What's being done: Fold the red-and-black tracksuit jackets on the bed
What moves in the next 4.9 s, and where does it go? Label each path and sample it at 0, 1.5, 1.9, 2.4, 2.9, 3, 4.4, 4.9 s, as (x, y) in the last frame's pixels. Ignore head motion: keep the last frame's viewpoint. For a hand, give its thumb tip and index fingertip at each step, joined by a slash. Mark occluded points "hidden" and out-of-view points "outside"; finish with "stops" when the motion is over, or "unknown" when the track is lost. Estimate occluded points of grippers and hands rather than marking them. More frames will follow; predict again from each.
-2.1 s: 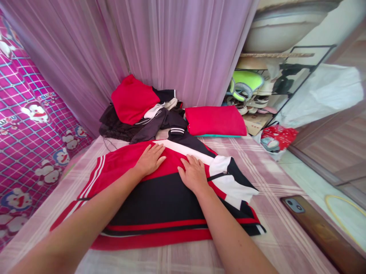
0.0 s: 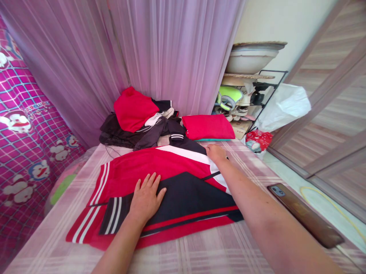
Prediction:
left hand: (163, 188)/(160, 176) (162, 191)/(160, 178) (160, 196)/(162, 181) (162, 193)/(161, 179) stops
right hand: (207, 148)/(207, 149) (206, 136)/(201, 128) (204, 132)/(199, 125) (196, 136)/(195, 132) (192, 147)/(190, 147) (192, 146)/(191, 147) (166, 136)/(165, 138) (186, 134)/(186, 135)

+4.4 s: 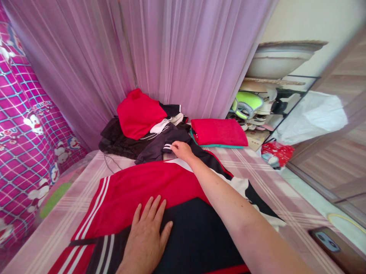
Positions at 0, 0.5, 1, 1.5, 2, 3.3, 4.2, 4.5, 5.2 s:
right hand: (174, 147)/(173, 149) (197, 146)/(196, 147) (201, 152)/(199, 150) (206, 146)/(206, 147) (191, 162)/(190, 152) (156, 172)/(153, 165) (210, 163)/(209, 163) stops

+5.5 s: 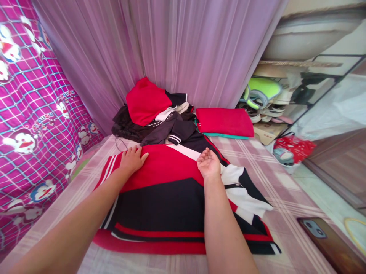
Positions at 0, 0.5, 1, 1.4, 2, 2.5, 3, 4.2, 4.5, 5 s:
left hand: (148, 154)/(143, 147) (163, 152)/(159, 147) (179, 161)/(175, 152) (172, 183)/(172, 170) (165, 187)/(165, 173) (166, 187)/(165, 173) (167, 186)/(166, 173) (145, 214)/(153, 202) (137, 218)/(146, 208) (137, 217)/(145, 209)
right hand: (208, 149)/(208, 149) (207, 150)/(207, 149) (207, 150)/(207, 149) (206, 149)/(206, 149) (194, 158)/(198, 152) (210, 154)/(214, 151) (215, 155)/(220, 150) (239, 209)/(230, 203) (238, 210)/(229, 205) (239, 212)/(230, 206)

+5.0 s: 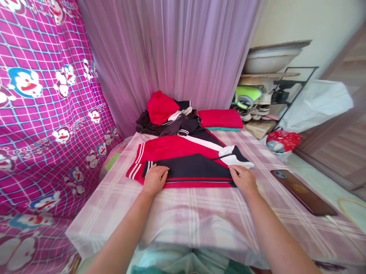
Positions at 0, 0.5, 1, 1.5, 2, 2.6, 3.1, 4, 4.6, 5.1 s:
left hand: (167, 172)/(170, 170) (167, 172)/(170, 170) (168, 177)/(167, 174) (147, 178)/(157, 174) (140, 182)/(150, 175) (175, 171)/(173, 162) (170, 172)/(172, 170) stops
right hand: (232, 169)/(226, 168) (235, 172)/(230, 171) (241, 185)/(232, 178) (244, 180)/(235, 176) (245, 191)/(234, 185) (196, 171)/(195, 164) (233, 172)/(227, 171) stops

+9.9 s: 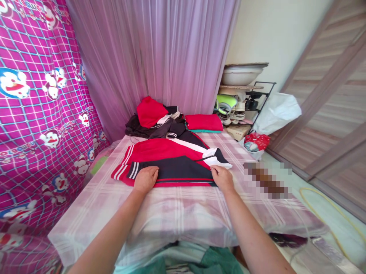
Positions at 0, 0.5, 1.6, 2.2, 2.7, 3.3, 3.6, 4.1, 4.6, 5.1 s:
right hand: (212, 169)/(209, 168) (212, 169)/(209, 168) (213, 169)/(209, 168) (213, 169)/(209, 168) (213, 169)/(209, 168) (213, 169)/(209, 168) (213, 169)/(209, 168) (213, 169)/(209, 168) (166, 165)/(165, 158) (184, 166)/(184, 159)

